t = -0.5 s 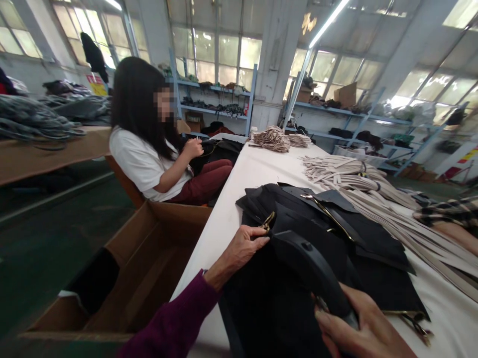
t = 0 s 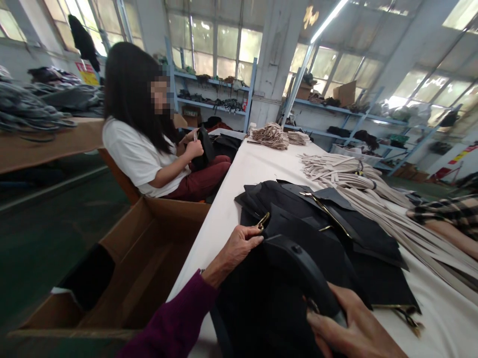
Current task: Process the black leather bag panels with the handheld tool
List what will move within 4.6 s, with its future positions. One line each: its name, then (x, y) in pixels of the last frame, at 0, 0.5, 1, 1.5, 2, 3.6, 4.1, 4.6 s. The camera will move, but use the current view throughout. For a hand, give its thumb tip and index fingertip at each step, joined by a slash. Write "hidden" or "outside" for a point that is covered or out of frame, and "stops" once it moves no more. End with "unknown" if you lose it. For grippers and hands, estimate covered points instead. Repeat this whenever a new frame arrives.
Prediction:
dark curved handheld tool: hidden (331, 253) (358, 245) (396, 338) (344, 304) (373, 304) (367, 299) (359, 292)
black leather bag panel with gold hardware: (261, 293) (273, 277) (275, 289) (272, 292) (271, 290) (269, 289) (272, 281) (275, 307)
left hand: (267, 239)/(273, 240) (276, 226)/(268, 225) (259, 234)/(255, 235) (289, 271)/(292, 262) (278, 263)/(283, 260) (294, 276)/(300, 271) (282, 226)/(274, 235) (294, 247)/(278, 255)

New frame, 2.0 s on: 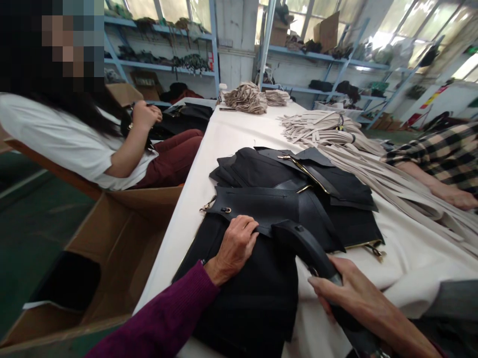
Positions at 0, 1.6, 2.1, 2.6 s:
dark curved handheld tool: (317, 259) (344, 253) (338, 252) (329, 250)
black leather bag panel with gold hardware: (250, 259) (249, 258) (247, 252) (242, 282)
left hand: (257, 232)/(261, 228) (273, 240)/(280, 234) (255, 195)/(247, 206) (261, 216)/(243, 228)
right hand: (312, 277)/(324, 289) (336, 278)/(349, 296) unknown

